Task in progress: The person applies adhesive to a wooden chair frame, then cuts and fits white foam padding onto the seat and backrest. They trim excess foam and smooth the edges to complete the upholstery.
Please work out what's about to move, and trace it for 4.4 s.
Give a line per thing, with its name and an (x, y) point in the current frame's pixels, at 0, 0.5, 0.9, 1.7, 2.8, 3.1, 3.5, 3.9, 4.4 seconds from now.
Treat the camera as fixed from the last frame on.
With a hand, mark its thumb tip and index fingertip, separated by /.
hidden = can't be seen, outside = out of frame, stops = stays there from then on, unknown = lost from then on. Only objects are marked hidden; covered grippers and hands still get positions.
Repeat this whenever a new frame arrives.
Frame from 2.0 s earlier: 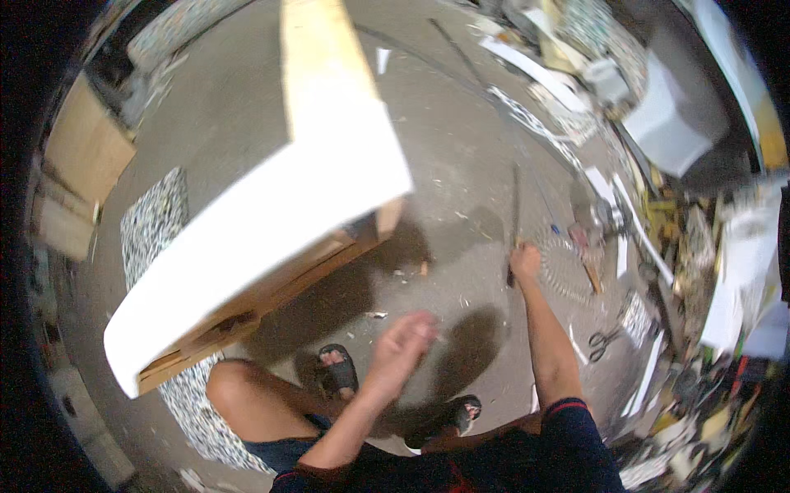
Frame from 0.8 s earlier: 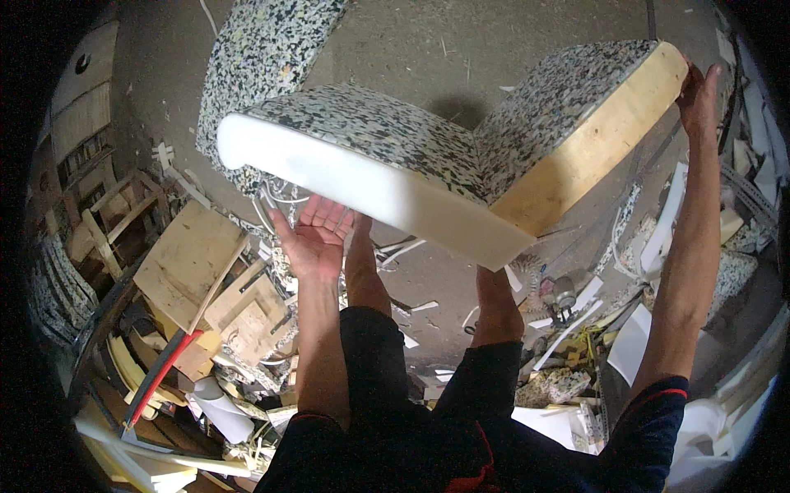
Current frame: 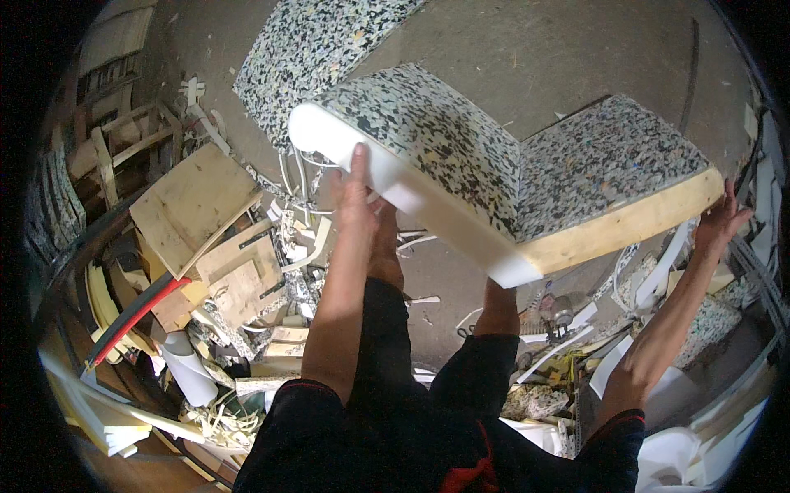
wooden chair frame with foam padding: (512, 203) (526, 185) (517, 203) (507, 187) stops
wide white foam strip: (583, 316) (583, 316) (583, 316) (583, 316) (583, 316) (583, 316) (583, 316) (583, 316) (576, 356)
left hand: (356, 151)/(344, 167) (384, 155)/(339, 174) (382, 133)/(318, 144) (301, 84)/(293, 84) (463, 372)/(466, 357) (477, 368)/(478, 352) (479, 365)/(490, 352) (478, 374)/(487, 360) (499, 373)/(499, 361)
right hand: (749, 212)/(727, 181) (746, 247)/(734, 206) (723, 282)/(713, 248) (470, 307)/(474, 306) (424, 356)/(421, 355) (467, 352)/(473, 350) (528, 346)/(530, 346) (573, 321)/(587, 333) (577, 360)/(575, 353)

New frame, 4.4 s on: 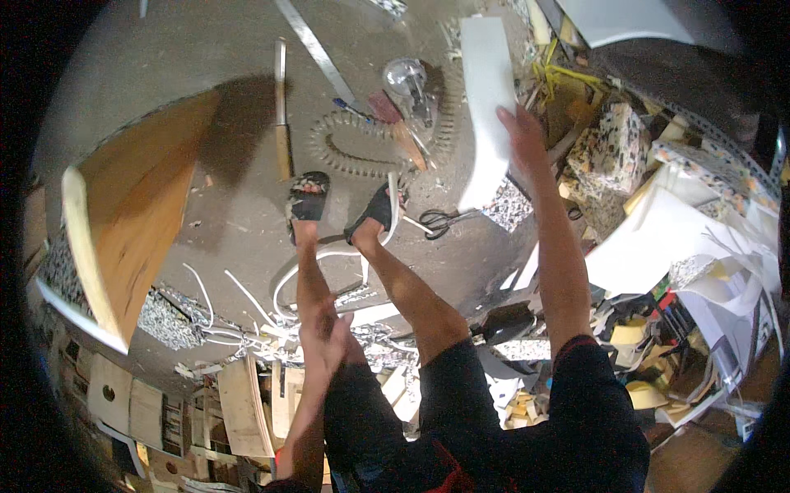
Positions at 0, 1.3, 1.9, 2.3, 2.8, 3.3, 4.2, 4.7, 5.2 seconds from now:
wide white foam strip: (488, 111) (100, 251) (108, 232) (115, 232) (223, 349) (307, 346) (340, 267) (387, 436) (318, 375)
left hand: (347, 314)/(334, 298) (123, 315)/(131, 308) (128, 315)/(137, 316) (129, 320)/(135, 319) (221, 347)/(230, 338) (313, 348)/(307, 340) (348, 270)/(349, 270) (396, 417)/(395, 415) (374, 335)/(374, 338)
right hand: (499, 111)/(493, 110) (62, 228)/(62, 192) (74, 190)/(73, 159) (85, 170)/(86, 137) (193, 319)/(196, 314) (295, 321)/(310, 310) (333, 224)/(346, 213) (369, 190)/(378, 185) (315, 268)/(309, 255)

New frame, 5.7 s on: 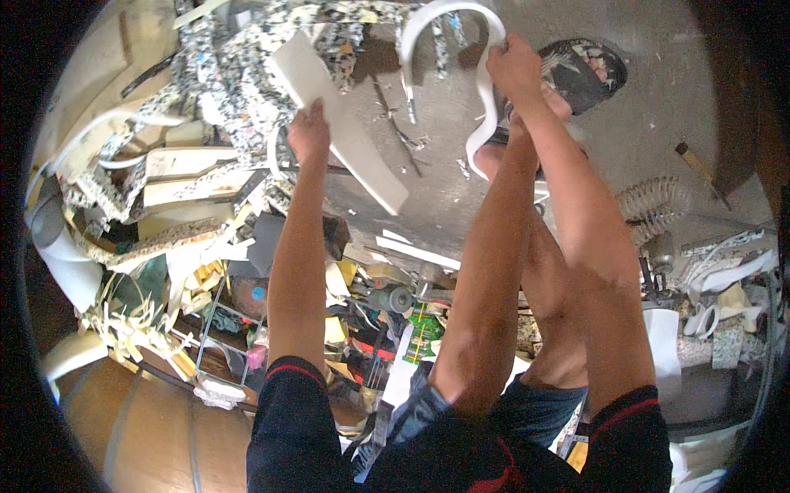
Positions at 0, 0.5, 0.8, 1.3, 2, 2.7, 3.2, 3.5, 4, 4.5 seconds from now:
wide white foam strip: (339, 123) hidden hidden (673, 246) (693, 98) (741, 218) hidden hidden hidden hidden
thin curved white foam offcut: (494, 37) (358, 150) (394, 66) stops
right hand: (486, 44)/(496, 40) (302, 204)/(312, 174) (627, 54)/(650, 39) (682, 276)/(684, 235) (645, 218)/(643, 209) (684, 370)/(688, 358) unknown

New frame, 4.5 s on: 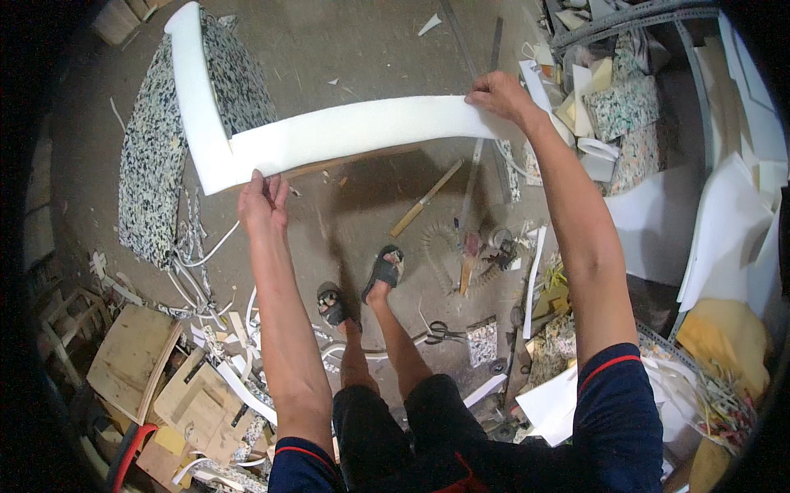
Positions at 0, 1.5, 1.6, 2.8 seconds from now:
wide white foam strip: (370, 124) (553, 139) (553, 139) hidden
left hand: (255, 173)/(259, 175) (209, 356)/(208, 357) (211, 352)/(209, 353) (437, 408)/(428, 398)
right hand: (467, 101)/(471, 95) (400, 395)/(404, 395) (401, 399)/(405, 398) (593, 385)/(592, 378)

